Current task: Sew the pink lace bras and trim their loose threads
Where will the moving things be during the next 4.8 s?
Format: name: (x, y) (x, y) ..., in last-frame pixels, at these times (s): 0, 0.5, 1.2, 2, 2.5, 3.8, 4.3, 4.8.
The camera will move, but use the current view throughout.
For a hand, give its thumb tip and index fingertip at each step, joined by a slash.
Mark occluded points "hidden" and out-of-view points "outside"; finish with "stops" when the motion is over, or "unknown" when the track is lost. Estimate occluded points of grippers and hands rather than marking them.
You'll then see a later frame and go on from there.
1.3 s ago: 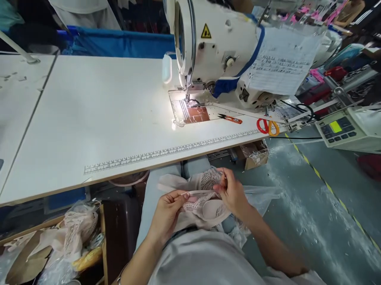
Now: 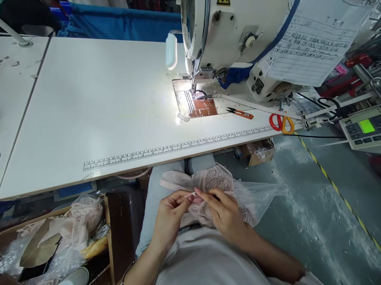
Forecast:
pink lace bra: (199, 196) (207, 197) (204, 203) (205, 203) (205, 202) (204, 201) (208, 199) (207, 201)
left hand: (196, 195)/(197, 197) (207, 203)/(200, 218) (194, 193)/(192, 205) (196, 194)/(191, 209) (204, 195)/(202, 200) (206, 194)/(209, 197) (217, 199)/(211, 212) (207, 194)/(196, 207)
right hand: (210, 200)/(194, 189) (211, 189)/(211, 205) (207, 186)/(210, 195) (218, 174)/(220, 184) (211, 183)/(214, 192) (217, 195)/(203, 187) (219, 188)/(215, 202) (218, 188)/(216, 186)

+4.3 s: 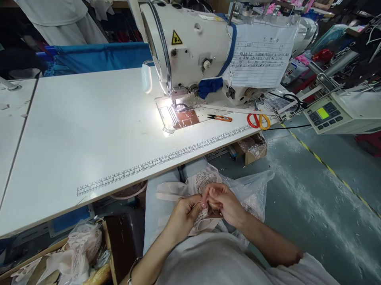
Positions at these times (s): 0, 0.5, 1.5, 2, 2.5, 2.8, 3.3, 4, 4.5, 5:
pink lace bra: (199, 202) (198, 204) (197, 206) (196, 194) (196, 194) (196, 194) (198, 200) (195, 202) (196, 201) (196, 199)
left hand: (207, 200)/(205, 214) (197, 197)/(190, 212) (190, 197)/(192, 207) (196, 194)/(196, 202) (195, 194)/(197, 198) (197, 194)/(199, 197) (207, 198)/(208, 209) (196, 193)/(194, 205) (194, 192)/(193, 205) (191, 190)/(192, 203)
right hand: (205, 190)/(205, 203) (205, 190)/(206, 188) (204, 187)/(208, 194) (207, 189)/(196, 182) (205, 192)/(194, 187) (205, 193)/(191, 187) (205, 188)/(208, 198) (198, 188)/(202, 195) (199, 195)/(205, 197) (200, 192)/(205, 195)

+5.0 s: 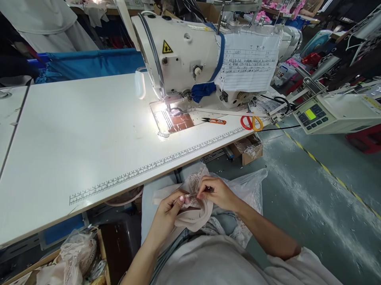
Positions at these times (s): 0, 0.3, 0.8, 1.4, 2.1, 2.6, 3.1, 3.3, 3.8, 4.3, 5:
pink lace bra: (192, 203) (191, 202) (192, 202) (189, 194) (191, 194) (195, 212) (193, 209) (193, 206) (191, 205) (196, 197) (194, 197)
left hand: (187, 194)/(188, 206) (193, 197)/(192, 210) (187, 198)/(187, 210) (190, 194)/(194, 197) (192, 194)/(194, 199) (200, 197)/(194, 211) (193, 197)/(192, 210) (194, 197)/(194, 209) (189, 198)/(190, 210) (196, 197)/(195, 198) (197, 198)/(196, 196)
right hand: (195, 196)/(201, 198) (195, 196)/(200, 200) (197, 187)/(201, 193) (199, 192)/(188, 187) (197, 194)/(185, 188) (202, 177)/(213, 192) (196, 191)/(197, 190) (195, 191)/(196, 199) (204, 175)/(210, 184) (197, 188)/(200, 195) (197, 196)/(189, 189)

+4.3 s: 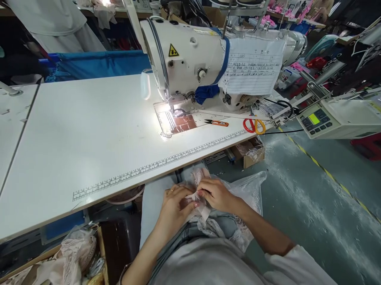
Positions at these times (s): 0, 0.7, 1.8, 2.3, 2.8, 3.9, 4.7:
pink lace bra: (196, 198) (195, 199) (196, 215) (194, 213) (195, 210) (193, 205) (195, 202)
left hand: (196, 198)/(195, 199) (198, 199)/(196, 198) (209, 203)/(208, 211) (199, 205)/(193, 208) (196, 202)/(193, 204) (193, 200)/(192, 201) (191, 199)/(192, 205)
right hand: (198, 190)/(201, 196) (198, 197)/(189, 190) (213, 187)/(199, 191) (198, 199)/(195, 194) (199, 198)/(202, 199) (192, 199)/(196, 201) (208, 178)/(206, 182)

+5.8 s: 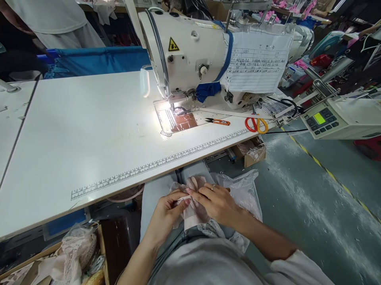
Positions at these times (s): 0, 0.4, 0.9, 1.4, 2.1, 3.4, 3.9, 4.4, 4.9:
pink lace bra: (193, 206) (197, 212) (192, 203) stops
left hand: (191, 198)/(195, 200) (200, 203)/(202, 210) (192, 201)/(194, 208) (192, 200)/(195, 205) (192, 199)/(195, 204) (193, 198)/(194, 208) (194, 199)/(197, 203) (192, 198)/(194, 197) (192, 196)/(193, 198)
right hand: (199, 197)/(186, 190) (203, 193)/(197, 202) (203, 187)/(202, 188) (194, 198)/(195, 194) (195, 196)/(200, 202) (193, 200)/(194, 209) (211, 174)/(207, 169) (204, 193)/(191, 190) (201, 196)/(190, 190)

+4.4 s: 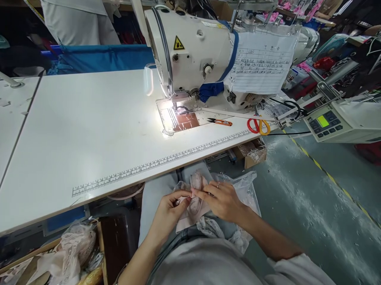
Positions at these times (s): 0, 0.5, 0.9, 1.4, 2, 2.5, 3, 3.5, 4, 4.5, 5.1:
pink lace bra: (193, 203) (193, 203) (193, 202) (193, 202) (198, 211) (195, 220) (196, 215) (194, 213) (194, 211) (193, 211) (194, 217)
left hand: (193, 197)/(195, 197) (193, 196)/(193, 198) (193, 196)/(193, 198) (193, 196)/(194, 198) (206, 202)/(205, 213) (198, 202)/(188, 217) (199, 199)/(197, 207) (198, 201)/(196, 208) (195, 193)/(194, 200) (195, 194)/(197, 200) (196, 198)/(185, 215)
right hand: (204, 193)/(192, 190) (202, 196)/(191, 190) (202, 194)/(190, 190) (202, 195)/(190, 190) (209, 189)/(210, 200) (225, 165)/(229, 178) (202, 189)/(205, 198) (207, 172)/(208, 174) (205, 189)/(191, 186) (202, 192)/(188, 186) (221, 171)/(220, 181)

